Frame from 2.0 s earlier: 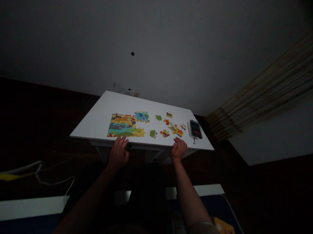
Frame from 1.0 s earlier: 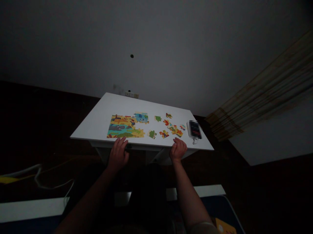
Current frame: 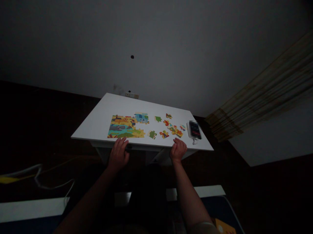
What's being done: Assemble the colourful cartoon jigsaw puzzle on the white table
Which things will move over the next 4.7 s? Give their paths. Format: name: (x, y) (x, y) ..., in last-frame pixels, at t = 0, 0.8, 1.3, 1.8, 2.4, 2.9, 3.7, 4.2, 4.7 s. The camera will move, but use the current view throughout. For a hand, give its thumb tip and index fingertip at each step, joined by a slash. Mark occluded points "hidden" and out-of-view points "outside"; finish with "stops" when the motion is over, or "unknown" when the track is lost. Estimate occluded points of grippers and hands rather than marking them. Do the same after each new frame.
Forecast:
pale multicoloured puzzle piece: (171, 127) (171, 127) (171, 127) (171, 127) (171, 126) (172, 125) (170, 128) (152, 125) (152, 126)
right hand: (175, 145)/(173, 140) (175, 144)/(172, 140) (169, 142)/(169, 136) (171, 133)/(170, 130) (166, 126)/(168, 124) (168, 128)/(173, 121) (173, 125)/(171, 122) (154, 122)/(150, 122) (176, 132)/(179, 128)

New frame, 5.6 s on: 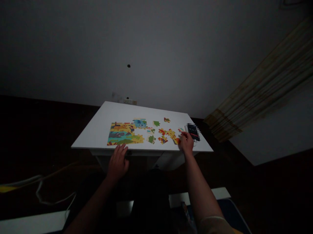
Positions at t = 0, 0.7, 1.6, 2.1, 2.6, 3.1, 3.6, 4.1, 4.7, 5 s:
pale blue and pink puzzle piece: (181, 130) (181, 130) (181, 130) (181, 130) (181, 130) (181, 130) (178, 131) (173, 132) (156, 124) (146, 123)
yellow puzzle piece: (171, 133) (171, 133) (169, 130) (169, 126) stops
left hand: (124, 159)/(128, 147) (124, 159)/(128, 147) (124, 159)/(127, 148) (124, 159)/(128, 148) (125, 158)/(128, 148) (125, 158)/(128, 147) (124, 158)/(127, 148) (123, 159)/(127, 147) (121, 145)/(123, 136) (116, 145)/(117, 135)
right hand: (182, 136)/(181, 132) (180, 145)/(179, 136) (170, 131)/(172, 128) (169, 128)/(171, 129) (177, 133)/(176, 131) (175, 135)/(173, 132) (179, 133)/(177, 129) (174, 135)/(175, 129) (158, 122)/(158, 120) (148, 121)/(147, 119)

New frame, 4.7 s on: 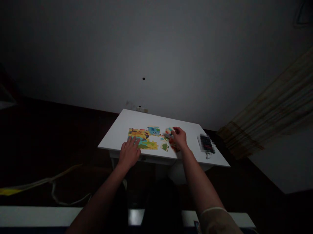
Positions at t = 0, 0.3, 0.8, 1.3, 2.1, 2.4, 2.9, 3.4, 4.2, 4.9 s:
pale blue and pink puzzle piece: (169, 132) (159, 131) (157, 130) (156, 129) (156, 129) (155, 130) (155, 129) (154, 129) (156, 130) (157, 128)
left hand: (138, 148)/(140, 140) (133, 148)/(134, 139) (130, 148)/(132, 139) (130, 148)/(132, 139) (130, 148)/(132, 140) (130, 148)/(132, 139) (130, 148)/(132, 139) (130, 148)/(131, 140) (130, 148)/(132, 139) (148, 136)/(147, 129)
right hand: (171, 130)/(172, 128) (161, 128)/(161, 127) (158, 128)/(157, 127) (156, 128)/(156, 127) (156, 128)/(156, 127) (156, 128)/(155, 128) (155, 129)/(154, 128) (154, 129)/(153, 130) (157, 133)/(154, 127) (156, 132)/(155, 124)

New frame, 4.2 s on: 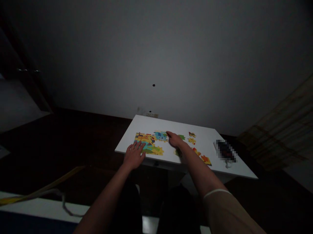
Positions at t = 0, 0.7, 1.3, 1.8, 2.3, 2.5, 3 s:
pale blue and pink puzzle piece: (168, 135) (169, 133) (150, 130) (145, 131) (146, 131) (149, 129) (148, 129)
left hand: (144, 152)/(145, 144) (160, 141)/(159, 134) (164, 144)/(164, 139) unknown
right hand: (169, 138)/(166, 132) (168, 136)/(166, 129) (151, 129)/(149, 127) (147, 130)/(143, 129) (146, 131)/(144, 128) (149, 127)/(148, 123) (148, 126)/(148, 124)

